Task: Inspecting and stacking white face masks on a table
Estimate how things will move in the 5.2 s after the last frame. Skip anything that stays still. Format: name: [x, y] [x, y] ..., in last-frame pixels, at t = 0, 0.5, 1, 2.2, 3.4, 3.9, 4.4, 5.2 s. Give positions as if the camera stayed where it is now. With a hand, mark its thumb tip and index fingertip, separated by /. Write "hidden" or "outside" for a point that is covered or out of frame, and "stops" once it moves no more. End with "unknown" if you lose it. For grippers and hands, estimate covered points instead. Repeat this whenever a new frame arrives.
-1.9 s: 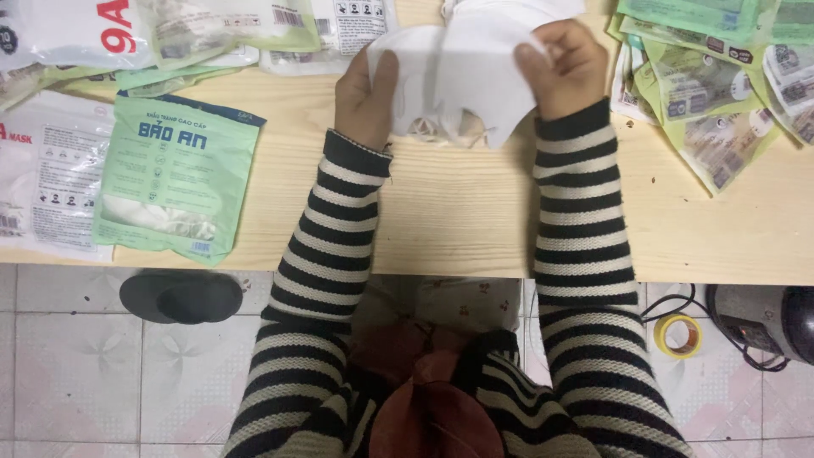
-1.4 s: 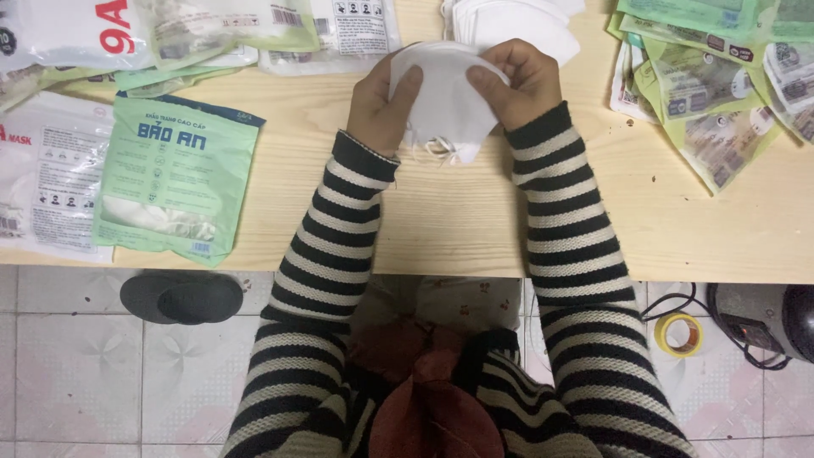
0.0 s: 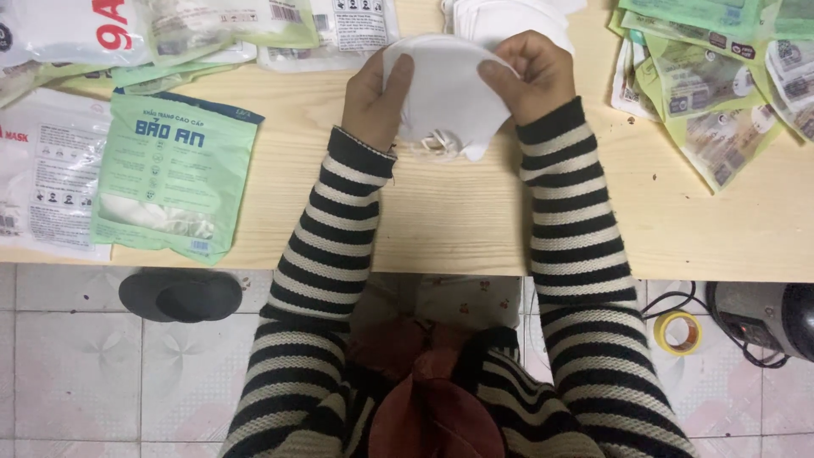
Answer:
stack of white face masks: [445, 92] [446, 94] [440, 90] [423, 86] [440, 94] [437, 89] [429, 86] [451, 104]
white face mask: hidden [509, 34] [514, 36] [523, 50] hidden hidden hidden hidden
white face mask: hidden hidden hidden hidden [512, 36] [523, 38] [535, 56] hidden
left hand: [405, 59]/[421, 53] [414, 66]/[421, 46] [405, 62]/[413, 50] [393, 56]/[402, 40] [413, 70]/[420, 48] [405, 64]/[410, 43] [395, 58]/[403, 44] [424, 82]/[432, 55]
right hand: [481, 62]/[494, 65] [540, 31]/[546, 28] [533, 60]/[549, 36] [581, 16]/[583, 24] [523, 66]/[552, 34] [574, 25]/[577, 14] [573, 23]/[579, 23] [529, 53]/[574, 2]

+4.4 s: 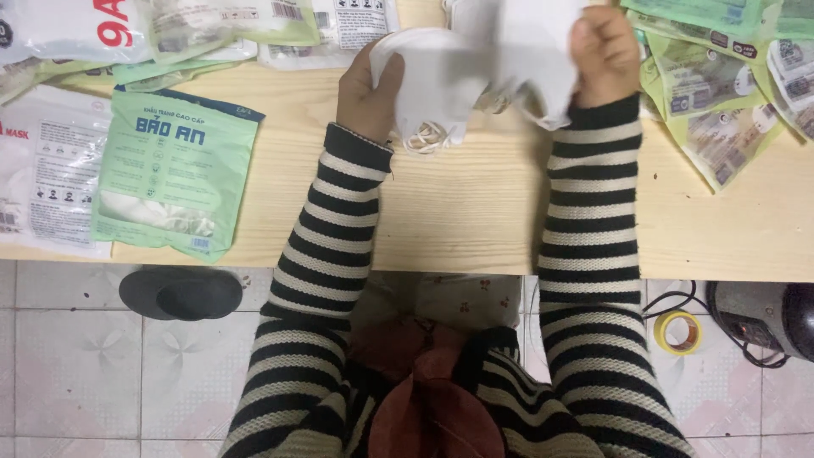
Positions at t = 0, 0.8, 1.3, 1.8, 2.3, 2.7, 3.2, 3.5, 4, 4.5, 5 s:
stack of white face masks: [430, 84] [453, 102] [443, 95] [437, 96] [451, 100] [452, 100] [453, 107] [436, 112] [448, 110] stops
white face mask: hidden [519, 30] [541, 27] [468, 88] hidden hidden hidden hidden hidden hidden hidden
white face mask: hidden hidden hidden hidden [503, 29] [503, 29] [536, 27] [484, 67] hidden hidden hidden
left hand: [396, 55]/[404, 41] [425, 79]/[433, 52] [412, 69]/[418, 43] [411, 64]/[412, 43] [416, 77]/[406, 21] [414, 81]/[434, 68] [421, 86]/[434, 74] [420, 66]/[426, 59] [415, 74]/[427, 72] [419, 79]/[430, 83] [422, 79]/[433, 83]
right hand: [575, 20]/[581, 20] [531, 51]/outside [607, 14]/[604, 26] [506, 57]/[515, 62] [541, 35]/[549, 26] [536, 55]/[557, 23] [596, 14]/[597, 27] [530, 42]/[543, 45] [511, 42]/outside [562, 23]/[559, 32] [538, 38]/[571, 13]

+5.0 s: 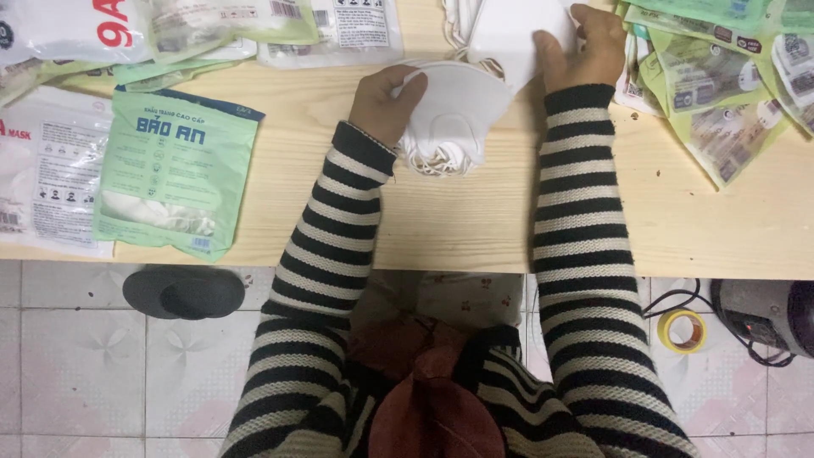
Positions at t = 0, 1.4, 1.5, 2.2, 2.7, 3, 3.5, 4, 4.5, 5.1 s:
stack of white face masks: [452, 111] [445, 110] [444, 108] [446, 105] [449, 103] [453, 103] [450, 103] [440, 105] [448, 99] [454, 84]
white face mask: [519, 33] [483, 77] [482, 77] [481, 69] [456, 94] hidden hidden hidden hidden hidden
white face mask: hidden hidden hidden hidden hidden [517, 15] [520, 11] [445, 76] hidden hidden
left hand: [423, 77]/[434, 81] [408, 59]/[429, 74] [408, 60]/[434, 61] [414, 59]/[438, 55] [422, 65]/[436, 51] [421, 69]/[435, 58] [419, 70]/[431, 55] [409, 61]/[419, 50] [417, 58]/[446, 56] [410, 60]/[420, 45]
right hand: [540, 34]/[574, 9] [536, 38]/[545, 41] [525, 38]/[536, 46] [543, 30]/[543, 30] [491, 56]/[497, 59] [535, 27]/outside [546, 13]/[549, 23] [476, 104]/[483, 94] [440, 93]/[462, 32] [532, 75]/[533, 14]

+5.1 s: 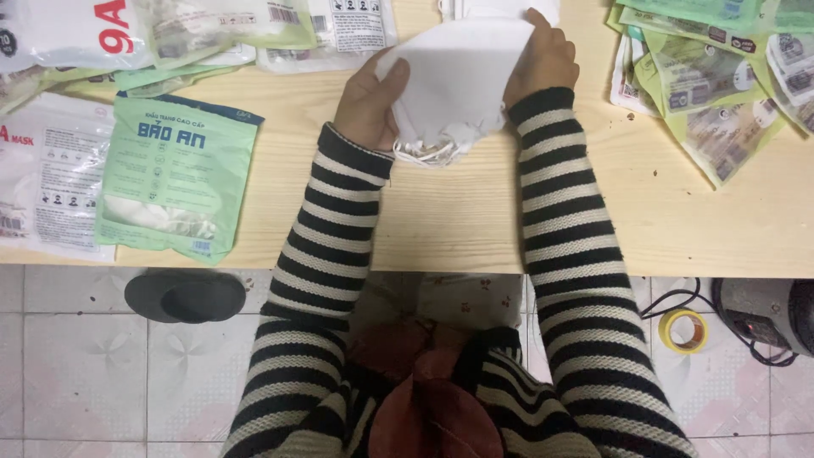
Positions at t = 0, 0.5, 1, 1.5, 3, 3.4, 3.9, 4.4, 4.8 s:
stack of white face masks: [448, 87] [435, 93] [447, 102] [430, 77] [442, 101] [418, 64] [443, 87] [444, 96] [432, 99]
white face mask: hidden [540, 46] [460, 96] hidden hidden hidden hidden hidden hidden
white face mask: hidden hidden hidden hidden hidden [509, 16] outside [565, 23] [491, 80]
left hand: [403, 64]/[413, 49] [399, 62]/[412, 54] [422, 71]/[431, 53] [374, 46]/[382, 29] [409, 65]/[415, 46] [359, 44]/[383, 40] [396, 56]/[403, 40] [406, 63]/[412, 47] [404, 62]/[412, 47]
right hand: [527, 77]/[526, 17] outside/[603, 4] [469, 69]/[474, 69] [499, 88]/[528, 52] [482, 49]/[486, 54] [516, 27]/outside [516, 21]/outside outside [523, 40]/[530, 36]

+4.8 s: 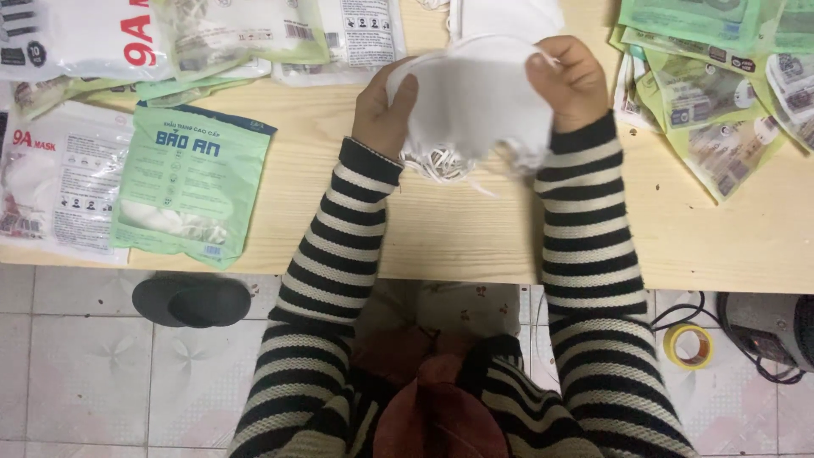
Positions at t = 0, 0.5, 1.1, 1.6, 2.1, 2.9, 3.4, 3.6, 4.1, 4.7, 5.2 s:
stack of white face masks: [439, 112] [457, 111] [451, 106] [449, 116] [440, 106] [367, 55] [454, 120] [460, 119] [433, 96] [453, 91] [460, 118]
white face mask: [496, 94] [462, 105] hidden hidden hidden hidden hidden hidden hidden hidden hidden
white face mask: hidden hidden hidden hidden hidden hidden [529, 35] [532, 37] [513, 58] [458, 86] hidden
left hand: [412, 77]/[421, 62] [410, 71]/[426, 56] [394, 65]/[412, 55] [405, 89]/[424, 69] [393, 67]/[397, 64] [312, 56]/[313, 47] [425, 92]/[434, 83] [425, 95]/[438, 81] [400, 69]/[414, 87] [406, 74]/[423, 66] [419, 88]/[436, 88]
right hand: [527, 57]/[534, 54] [494, 67]/[501, 70] [520, 60]/[511, 61] [526, 52]/[522, 60] [482, 79]/[490, 78] [476, 89]/[509, 46] [538, 55]/[590, 1] [556, 48]/[570, 44] [518, 60]/[528, 33] [463, 86]/[468, 68] [519, 59]/outside

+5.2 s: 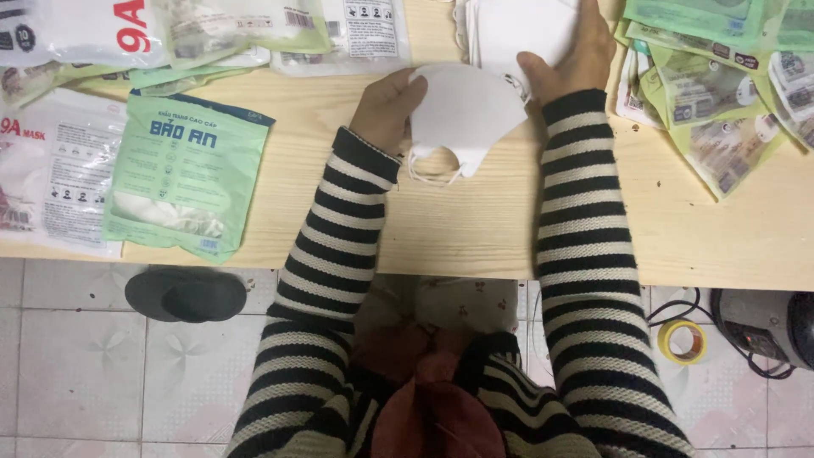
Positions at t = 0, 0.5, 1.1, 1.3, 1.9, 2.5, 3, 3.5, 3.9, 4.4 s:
stack of white face masks: [463, 112] [462, 111] [461, 110] [453, 103] [458, 102] [464, 110] [450, 98] [458, 99] [457, 105] [456, 107]
white face mask: [521, 32] [521, 32] [529, 38] [557, 30] [466, 97] hidden hidden hidden hidden hidden
white face mask: hidden hidden hidden hidden [528, 30] [528, 30] [556, 37] [465, 92] hidden hidden
left hand: [422, 81]/[440, 81] [422, 78]/[438, 89] [421, 77]/[436, 78] [413, 71]/[428, 71] [411, 66]/[435, 70] [424, 81]/[442, 72] [414, 72]/[430, 67] [416, 68]/[440, 69] [423, 78]/[435, 65] [419, 80]/[430, 68]
right hand: [523, 52]/outside [554, 38]/[572, 14] [587, 24]/[590, 39] [619, 15]/[630, 33] [504, 69]/[522, 72] [531, 54]/outside [617, 10]/[628, 20] [503, 64]/[515, 73] [537, 42]/[534, 50] [545, 57]/[540, 41]

